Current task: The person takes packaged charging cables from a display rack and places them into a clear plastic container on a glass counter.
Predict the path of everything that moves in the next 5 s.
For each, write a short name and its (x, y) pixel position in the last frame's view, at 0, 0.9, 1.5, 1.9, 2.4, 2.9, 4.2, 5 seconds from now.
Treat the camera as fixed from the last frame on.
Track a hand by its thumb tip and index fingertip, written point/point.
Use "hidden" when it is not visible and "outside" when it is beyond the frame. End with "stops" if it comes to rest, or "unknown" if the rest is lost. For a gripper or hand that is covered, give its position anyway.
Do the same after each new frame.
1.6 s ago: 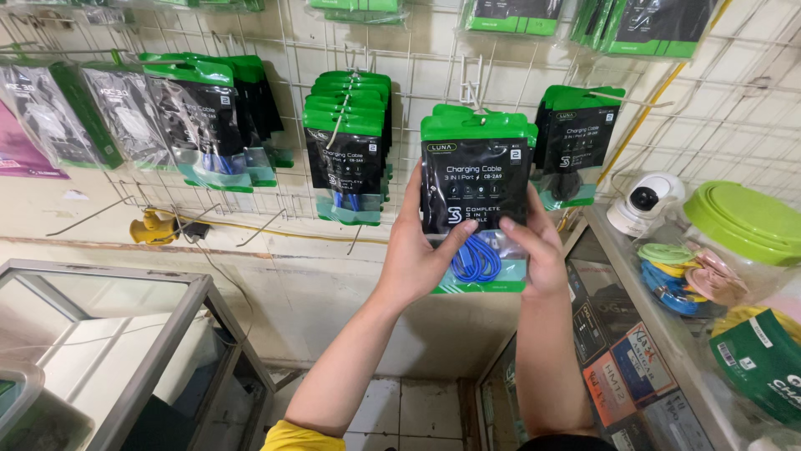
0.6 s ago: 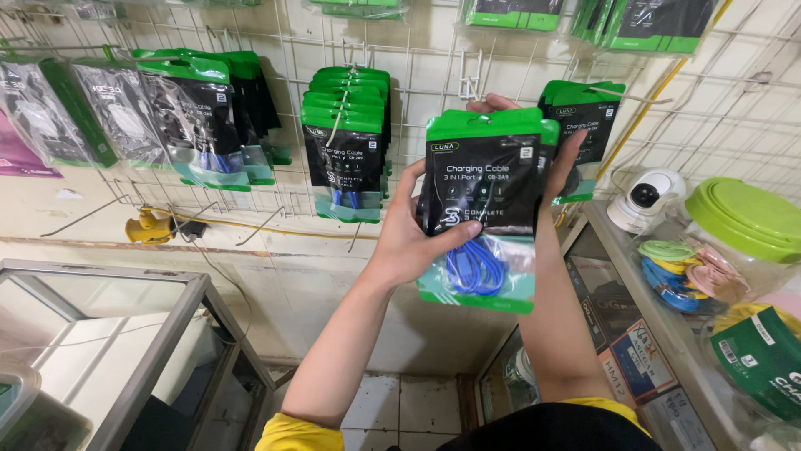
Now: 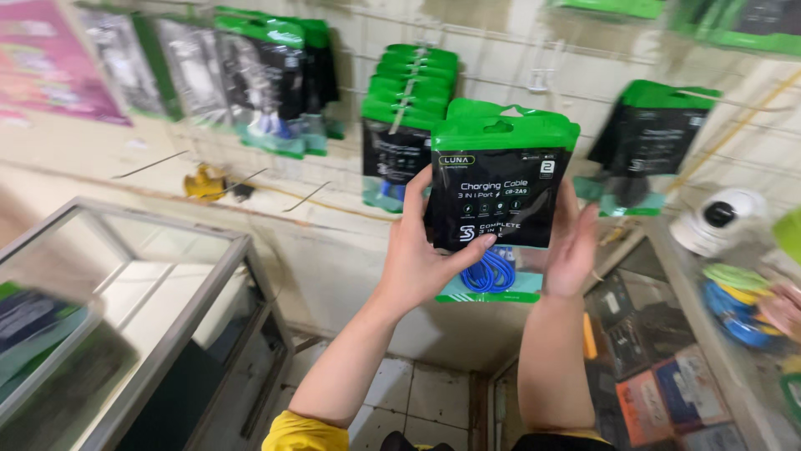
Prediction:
bunch of green and black cable packets: (497, 200) outside outside outside outside outside hidden hidden
thick bunch of green and black cable packets: (400, 144) hidden hidden hidden hidden hidden (408, 146) (417, 164)
left hand: (490, 239)/(440, 161) outside outside outside outside outside (391, 169)/(363, 140) (390, 186)/(365, 156)
right hand: (605, 204)/(545, 159) (1, 385)/outside outside outside outside outside (435, 176)/(469, 147) (426, 191)/(453, 160)

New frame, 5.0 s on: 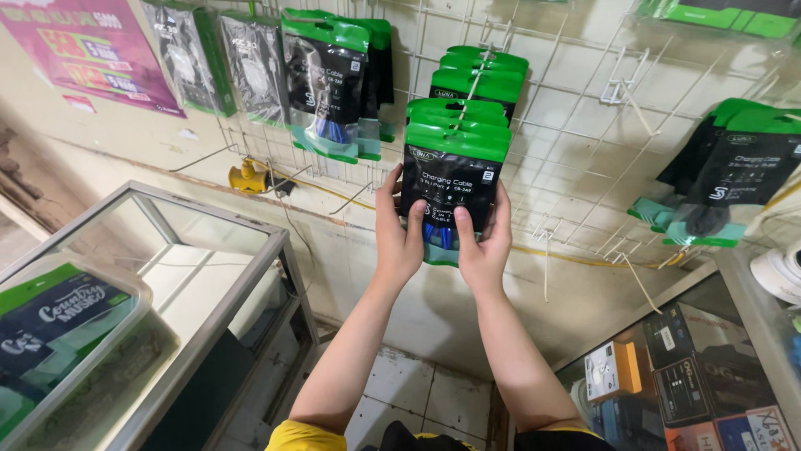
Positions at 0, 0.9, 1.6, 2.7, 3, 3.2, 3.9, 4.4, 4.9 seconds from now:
thick bunch of green and black cable packets: (452, 185) (447, 191) (451, 195) (456, 191) (453, 194) (454, 196) (422, 228) (414, 238) (415, 243)
white metal display hook: (476, 81) (476, 81) (476, 81) (476, 81) (476, 81) (476, 81) (482, 103) stops
left hand: (420, 201)/(396, 167) (418, 208)/(408, 183) (424, 199)/(415, 175) (431, 192)/(427, 163) (431, 196)/(429, 170) (431, 199)/(429, 174) (403, 232)/(396, 202) (395, 240)/(390, 210) (392, 247)/(388, 217)
right hand: (458, 210)/(491, 178) (456, 217)/(489, 181) (451, 220)/(496, 171) (446, 222)/(500, 165) (503, 194)/(504, 132) (549, 134)/(484, 91) (471, 134)/(467, 125) (476, 124)/(471, 118) (477, 111)/(469, 116)

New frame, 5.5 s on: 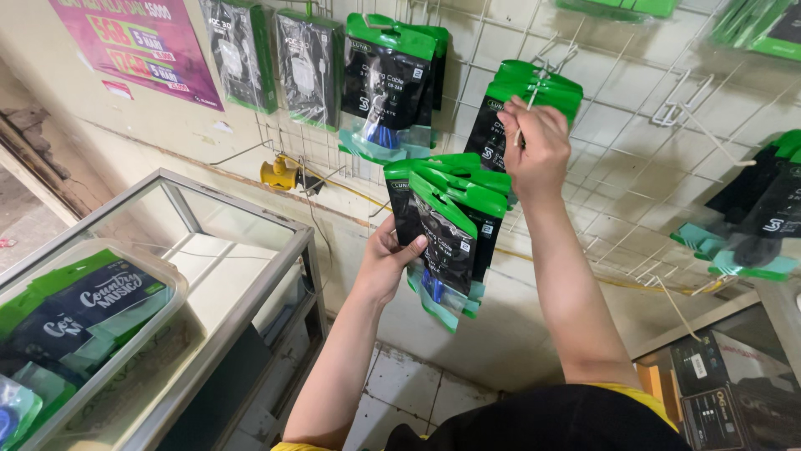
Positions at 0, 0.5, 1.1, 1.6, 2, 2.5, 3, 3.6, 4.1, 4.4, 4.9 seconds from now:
thick bunch of green and black cable packets: (447, 238) (446, 237) (446, 242) (447, 245) (449, 249) (448, 250) (452, 244) (352, 255) (140, 305) (106, 300) (89, 328)
white metal display hook: (532, 98) (543, 85) (566, 83) (569, 77) (550, 79) (552, 74) (558, 70) stops
left hand: (427, 240)/(423, 210) (428, 241)/(424, 210) (425, 245)/(422, 216) (425, 247)/(420, 217) (427, 250)/(424, 220) (426, 250)/(422, 222) (428, 247)/(425, 220) (317, 257)/(319, 236) (128, 322)/(29, 325) (74, 347)/(8, 331) (116, 346)/(72, 329)
right hand: (503, 112)/(509, 111) (522, 95)/(522, 100) (556, 86)/(545, 93) (572, 65)/(561, 78) (537, 72)/(532, 86) (537, 65)/(540, 67) (542, 119)/(607, 87) (374, 264)/(371, 245) (171, 307)/(166, 273) (113, 301)/(112, 266) (113, 328)/(123, 267)

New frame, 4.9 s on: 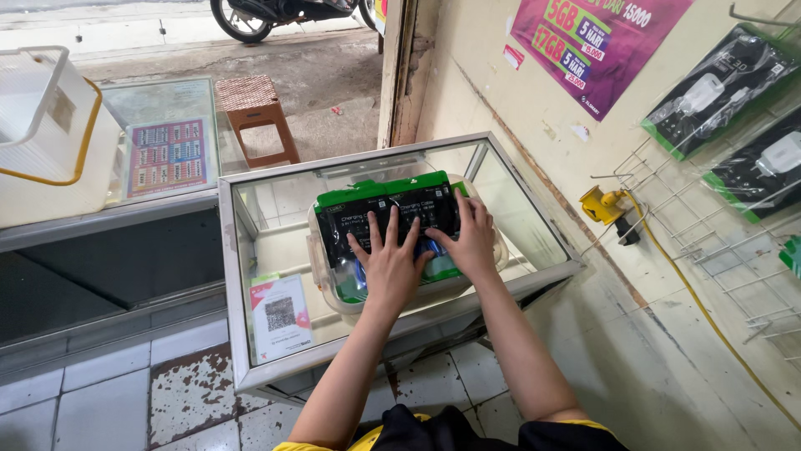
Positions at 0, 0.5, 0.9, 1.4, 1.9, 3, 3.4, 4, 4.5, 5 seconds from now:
small bunch of green and black cable packets: outside outside outside outside outside outside outside outside outside (476, 221)
left hand: (433, 253)/(417, 219) (435, 250)/(423, 229) (621, 295)/(640, 273) outside outside outside outside outside outside (491, 268)/(472, 226)
right hand: (427, 232)/(461, 191) (468, 218)/(476, 201) (677, 308)/(691, 294) outside outside outside outside outside outside (504, 242)/(527, 201)

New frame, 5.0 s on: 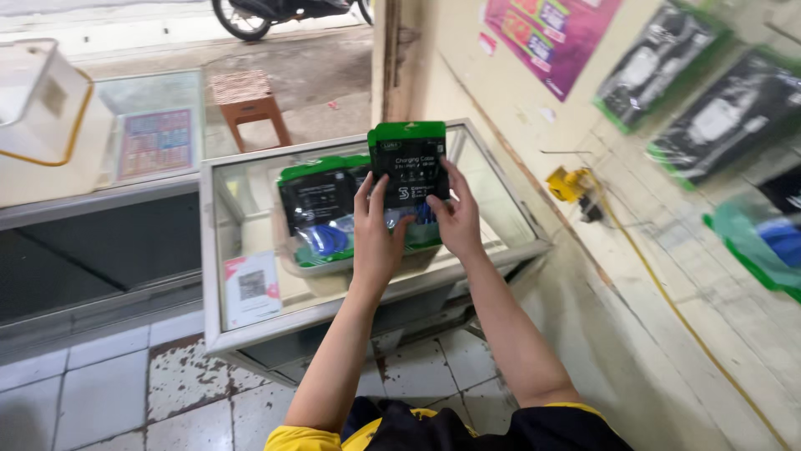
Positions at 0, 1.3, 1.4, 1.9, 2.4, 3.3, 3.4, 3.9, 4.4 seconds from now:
small bunch of green and black cable packets: (408, 179) (369, 189) (368, 188) (383, 192) stops
left hand: (410, 217)/(385, 174) (361, 215)/(353, 206) (359, 214)/(351, 203) (418, 224)/(419, 206) (710, 339)/(745, 315) outside outside outside outside
right hand: (430, 196)/(448, 156) (372, 203)/(386, 175) (378, 196)/(391, 172) (470, 219)/(485, 199) outside outside outside outside outside

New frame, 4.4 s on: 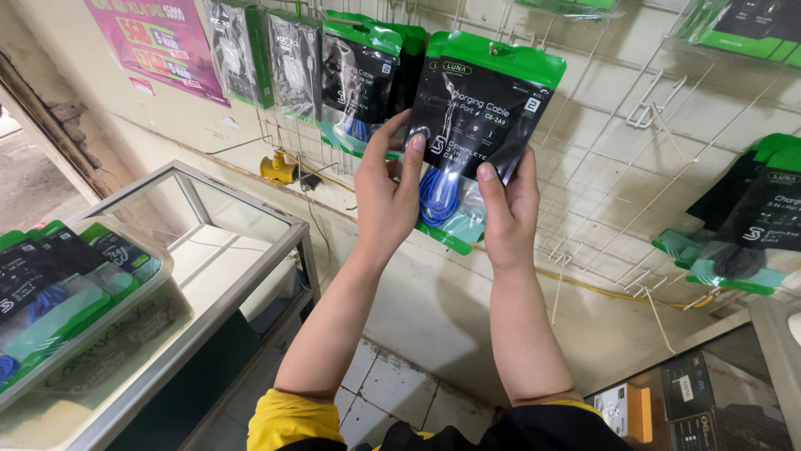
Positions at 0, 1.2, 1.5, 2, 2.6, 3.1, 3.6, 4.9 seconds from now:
small bunch of green and black cable packets: (474, 138) (228, 169) (55, 244) outside outside outside outside outside
left hand: (419, 138)/(408, 112) (234, 207)/(167, 170) (64, 276)/outside outside outside outside (2, 337)/outside outside
right hand: (484, 167)/(496, 131) (266, 229)/(291, 164) (118, 271)/(122, 217) outside outside outside (31, 351)/(22, 319) (35, 340)/(24, 310)

